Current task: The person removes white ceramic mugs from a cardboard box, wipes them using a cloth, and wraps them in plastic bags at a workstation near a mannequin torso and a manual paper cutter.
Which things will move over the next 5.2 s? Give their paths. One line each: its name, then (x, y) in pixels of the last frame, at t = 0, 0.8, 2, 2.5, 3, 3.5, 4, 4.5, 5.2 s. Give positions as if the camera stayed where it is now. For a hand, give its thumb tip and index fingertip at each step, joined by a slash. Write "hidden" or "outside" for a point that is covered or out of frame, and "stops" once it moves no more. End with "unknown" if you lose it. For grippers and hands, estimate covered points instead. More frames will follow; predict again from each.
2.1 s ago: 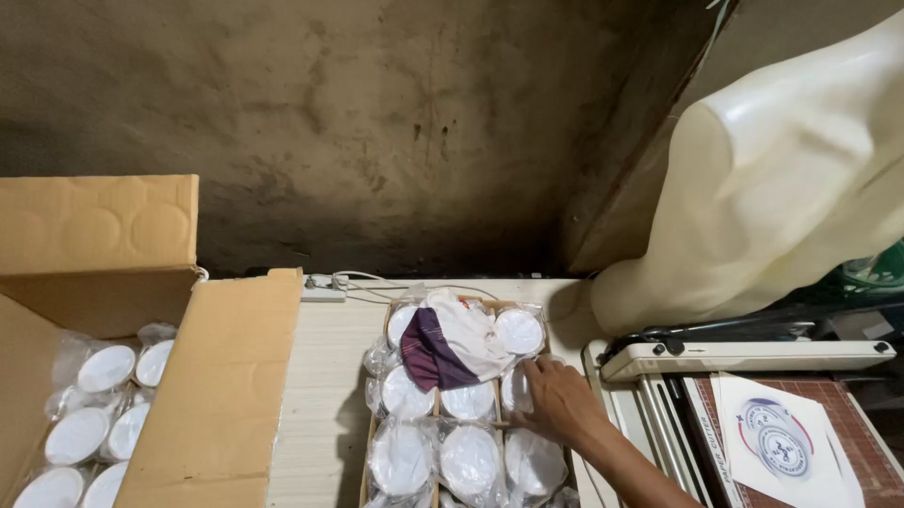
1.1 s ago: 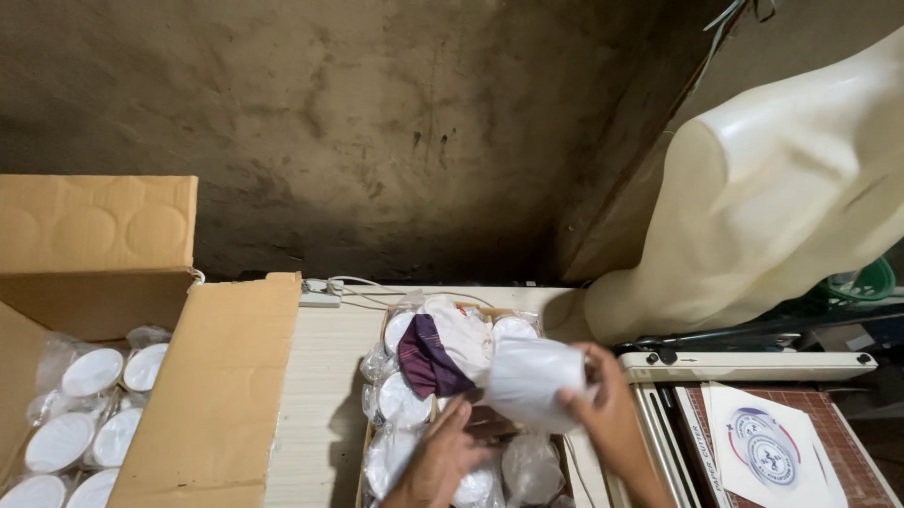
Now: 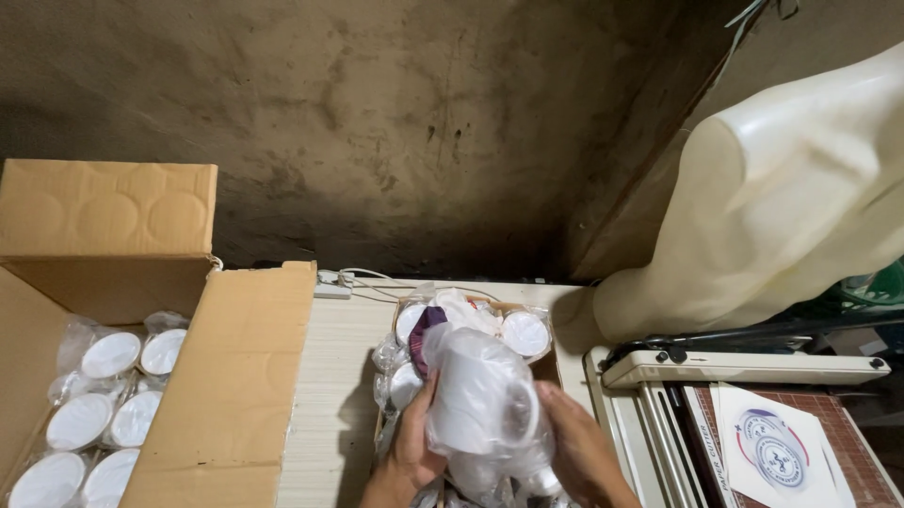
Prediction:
white ceramic mug: (475, 395) (485, 425) (543, 392) (551, 391) (437, 369) (423, 384) (466, 362) (480, 377) (492, 372)
clear plastic bag: (483, 411) (479, 446) (478, 439) (493, 462) (475, 459) stops
purple and white cloth: (446, 319) (446, 319) (446, 319) (446, 319) (446, 319) (463, 335) (527, 336) (526, 390) (551, 391)
left hand: (434, 372)/(473, 368) (427, 417)/(433, 429) (450, 434)/(450, 422) (488, 455)/(470, 448) (389, 369)/(433, 355) (368, 367)/(416, 346) (442, 337)/(479, 334) (462, 359)/(475, 339) (483, 380)/(467, 333)
right hand: (548, 382)/(513, 394) (551, 406)/(542, 433) (597, 391)/(577, 400) (611, 393)/(598, 408) (519, 350)/(489, 370) (468, 350)/(466, 323) (527, 391)/(539, 350) (487, 431)/(495, 412) (516, 366)/(502, 368)

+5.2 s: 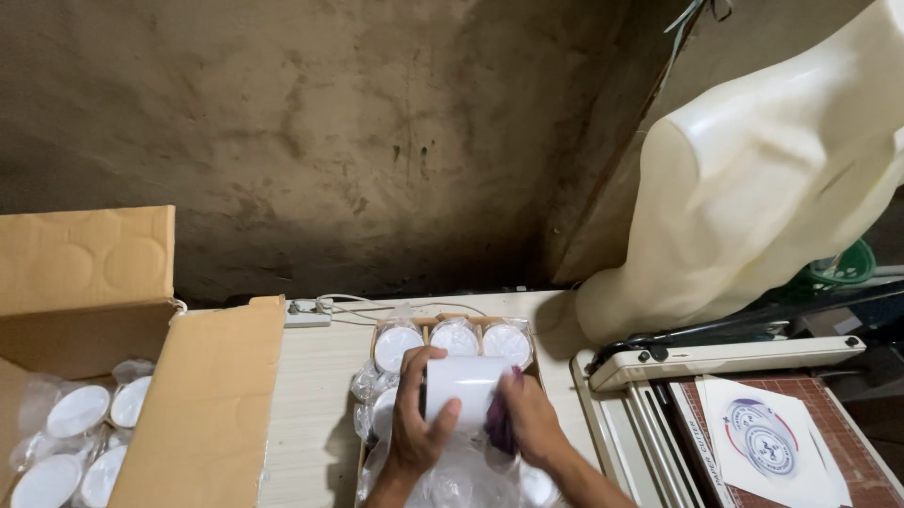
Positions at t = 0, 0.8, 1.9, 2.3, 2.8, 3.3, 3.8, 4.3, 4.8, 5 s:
white ceramic mug: (465, 391) (478, 400) (475, 413) (484, 446) (425, 387) (428, 395) (440, 400) (431, 406) (430, 420) (454, 404)
purple and white cloth: (501, 416) (533, 427) (521, 458) (524, 383) (477, 405) (480, 391) (491, 405) (504, 407) (526, 403) (544, 409)
left hand: (455, 401)/(438, 353) (440, 405)/(438, 347) (453, 424)/(444, 362) (433, 432)/(453, 390) (433, 416)/(397, 356) (441, 423)/(397, 356) (438, 434)/(397, 363) (408, 469)/(408, 417) (352, 457)/(378, 425) (391, 402)/(387, 372)
right hand: (491, 382)/(480, 383) (488, 410)/(479, 396) (479, 445)/(472, 404) (481, 402)/(487, 402) (456, 427)/(449, 400) (472, 391)/(464, 370) (484, 388)/(483, 375) (486, 392)/(486, 372) (493, 396)/(479, 365) (495, 396)/(503, 361)

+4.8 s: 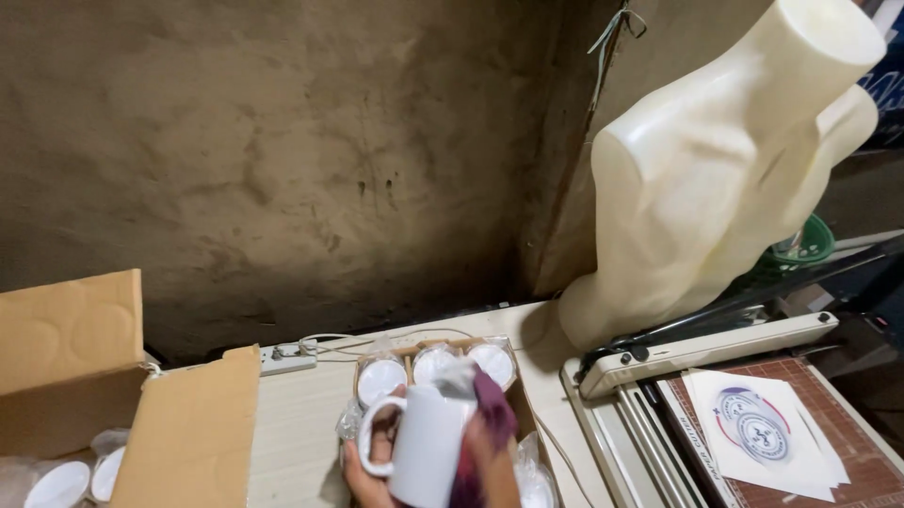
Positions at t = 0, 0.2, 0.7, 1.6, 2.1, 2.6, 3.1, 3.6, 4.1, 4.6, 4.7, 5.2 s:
white ceramic mug: (428, 444) (446, 425) (448, 433) (429, 428) (412, 428) (429, 456) (446, 440) (423, 440) (419, 445) (434, 441) (437, 439) (444, 442)
purple and white cloth: (484, 416) (494, 417) (500, 406) (477, 410) (462, 464) (475, 412) (514, 422) (528, 345) (418, 420) (476, 466) (485, 440) (474, 479)
left hand: (352, 493)/(377, 456) (382, 431)/(377, 402) (446, 441)/(385, 399) (414, 451)/(383, 399) (369, 428)/(395, 412) (376, 435)/(397, 378) (410, 466)/(406, 403) (385, 436)/(412, 399) (362, 437)/(397, 399) (414, 433)/(409, 394) (422, 441)/(407, 396) (419, 416)/(422, 393)
right hand: (476, 412)/(463, 382) (477, 412)/(485, 376) (489, 375)/(469, 365) (478, 424)/(469, 372) (488, 422)/(482, 414) (465, 462)/(464, 411) (510, 414)/(496, 389) (604, 288)/(554, 270) (445, 494)/(439, 436) outside/(418, 441) (450, 469)/(430, 431) (433, 498)/(429, 428)

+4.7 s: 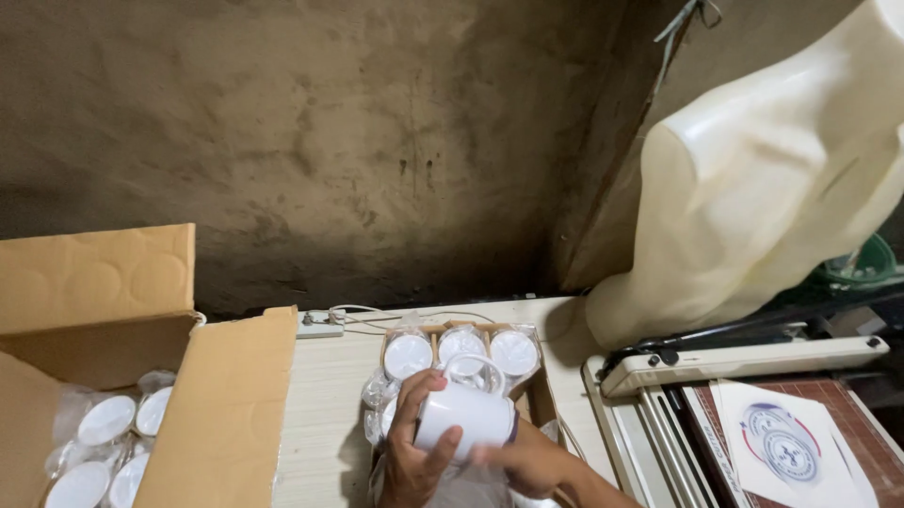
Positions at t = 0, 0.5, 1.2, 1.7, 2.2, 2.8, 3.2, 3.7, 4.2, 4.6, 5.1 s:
white ceramic mug: (468, 423) (471, 427) (479, 421) (500, 407) (489, 421) (482, 438) (488, 440) (491, 451) (471, 444) (454, 438) (424, 404)
purple and white cloth: (513, 430) (499, 466) (511, 465) (522, 464) (521, 469) (533, 440) (542, 451) (545, 405) (486, 373) (501, 384) (532, 419)
left hand: (453, 423)/(440, 378) (450, 399)/(453, 377) (454, 401)/(465, 368) (444, 394)/(463, 359) (450, 440)/(445, 363) (436, 455)/(460, 389) (452, 456)/(458, 412) (447, 464)/(455, 415) unknown
right hand: (477, 454)/(457, 415) (458, 480)/(457, 412) (483, 495)/(460, 423) (493, 497)/(484, 408) (546, 446)/(491, 413) (523, 449)/(488, 416) (502, 454)/(495, 419) (531, 421)/(533, 406) (524, 396)/(514, 385) (521, 421)/(510, 403) (548, 424)/(549, 404)

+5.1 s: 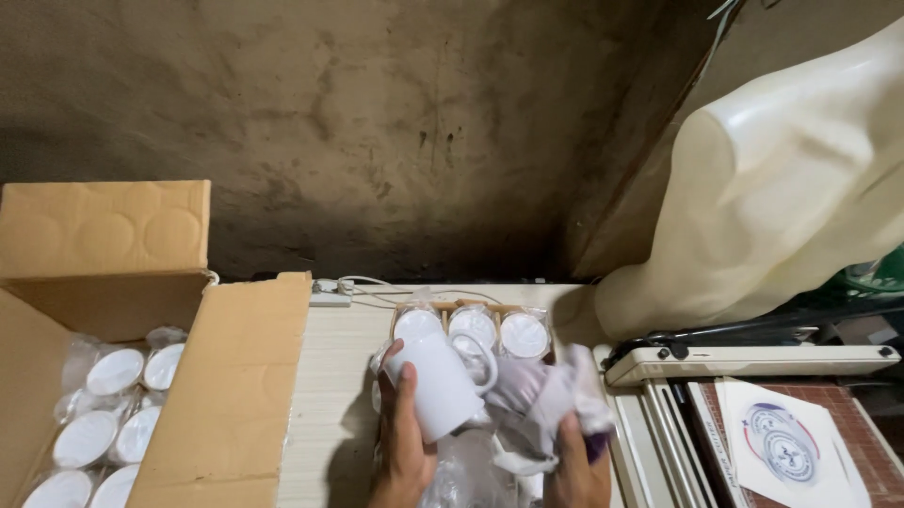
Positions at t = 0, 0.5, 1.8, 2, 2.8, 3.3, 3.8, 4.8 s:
white ceramic mug: (435, 384) (465, 422) (464, 423) (482, 407) (546, 374) (558, 391) (566, 436) (506, 402)
clear plastic bag: (468, 473) (468, 473) (468, 473) (468, 473) (467, 374) (471, 385) (490, 413) (472, 413)
purple and white cloth: (551, 406) (490, 363) (524, 480) stops
left hand: (402, 368)/(400, 346) (469, 408)/(438, 361) (475, 404)/(454, 344) (442, 395)/(445, 356) (433, 351)/(424, 353) (410, 347)/(412, 323) (447, 429)/(461, 425) (456, 460)/(462, 441)
right hand: (556, 412)/(557, 392) (482, 379)/(482, 340) (487, 464)/(487, 399) (511, 409)/(498, 387) (605, 361)/(554, 345) (611, 376)/(550, 357) (610, 431)/(528, 395) (534, 384)/(507, 359)

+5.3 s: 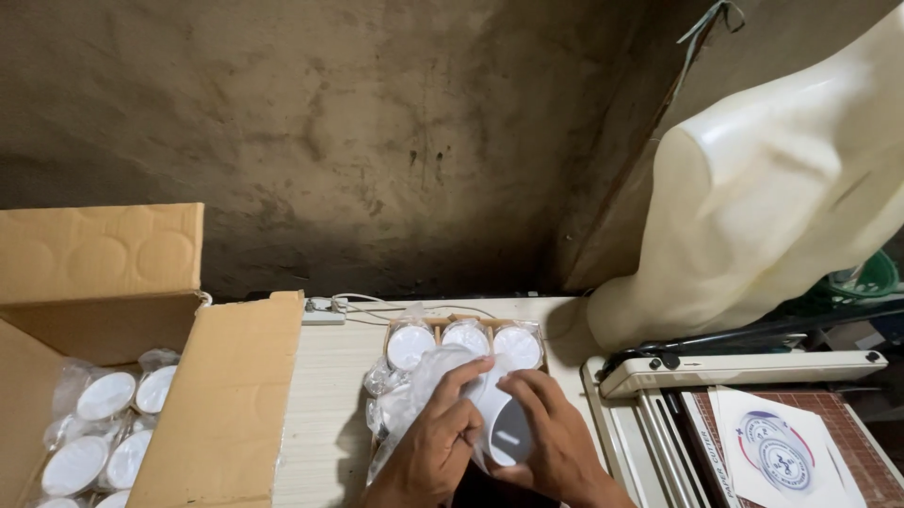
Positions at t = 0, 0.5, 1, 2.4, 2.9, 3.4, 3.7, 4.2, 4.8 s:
white ceramic mug: (497, 416) (512, 365) (505, 367) (462, 441) (475, 440) (489, 439) (469, 425) (449, 396) (493, 371)
clear plastic bag: (441, 392) (515, 357) (491, 360) (487, 420) (476, 412) (490, 429) (464, 436) (449, 405) (491, 379)
left hand: (471, 427)/(469, 440) (531, 458)/(513, 428) (501, 449)/(501, 445) (411, 438)/(457, 420) unknown
right hand: (485, 464)/(507, 382) (512, 395)/(521, 378) (534, 381)/(519, 365) (562, 356)/(560, 333) (513, 490)/(515, 355) (525, 369)/(519, 371) (477, 458)/(503, 437) (497, 448)/(488, 416) (529, 370)/(525, 322)

